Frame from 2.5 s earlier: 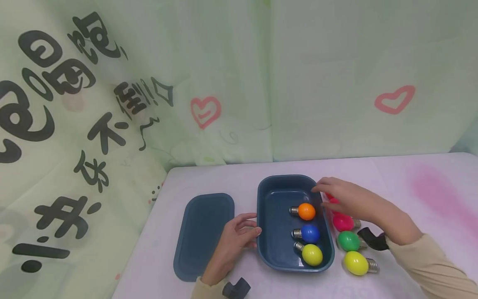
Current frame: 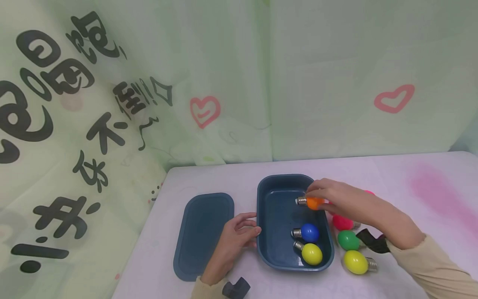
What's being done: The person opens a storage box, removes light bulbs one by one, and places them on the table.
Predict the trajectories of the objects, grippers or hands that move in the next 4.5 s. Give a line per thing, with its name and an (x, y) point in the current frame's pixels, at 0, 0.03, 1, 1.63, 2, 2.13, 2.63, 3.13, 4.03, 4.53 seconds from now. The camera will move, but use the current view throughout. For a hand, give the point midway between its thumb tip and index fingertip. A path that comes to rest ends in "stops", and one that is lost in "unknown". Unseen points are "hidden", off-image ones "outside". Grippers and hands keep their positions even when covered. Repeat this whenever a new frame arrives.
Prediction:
orange light bulb: (312, 202) (313, 202) (343, 199) (361, 203) (369, 207) (370, 208) (373, 213) stops
right hand: (317, 207) (318, 207) (348, 207) (364, 211) (371, 214) (372, 216) (374, 220) (373, 222) (354, 217) (339, 219)

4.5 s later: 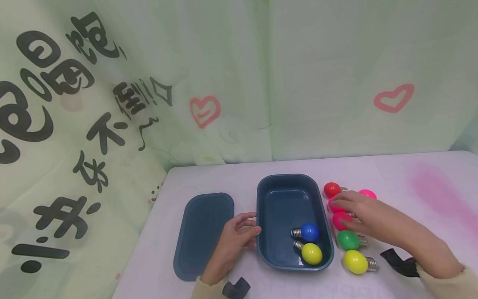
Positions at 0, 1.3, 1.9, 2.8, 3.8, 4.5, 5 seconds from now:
blue light bulb: (307, 233) (307, 232) (302, 232) (306, 226) (325, 217) (352, 214) (367, 216)
right hand: (338, 219) (311, 228) (308, 233) (311, 228) (334, 223) (358, 220) (371, 222)

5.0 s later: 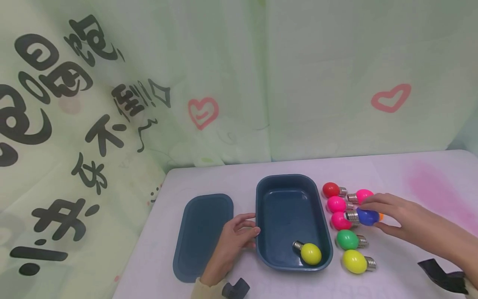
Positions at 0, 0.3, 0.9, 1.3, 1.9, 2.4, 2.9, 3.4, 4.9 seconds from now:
blue light bulb: (365, 216) (371, 219) (377, 225) (378, 228) stops
right hand: (370, 221) (376, 224) (382, 230) (383, 231) (381, 235) (376, 232) (357, 230) (344, 233) (308, 247)

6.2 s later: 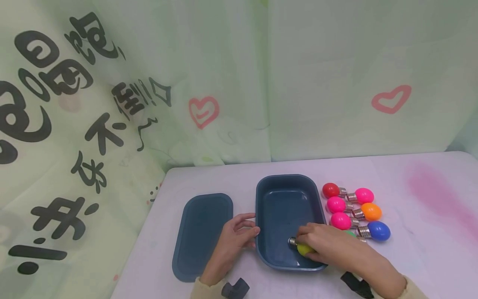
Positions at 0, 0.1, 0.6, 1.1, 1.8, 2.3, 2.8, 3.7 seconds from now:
yellow light bulb: (303, 247) (303, 247) (305, 244) (315, 235) (342, 230) (366, 235) (383, 242) (387, 253)
right hand: (305, 252) (305, 252) (307, 251) (317, 242) (344, 238) (368, 243) (384, 248) (386, 258)

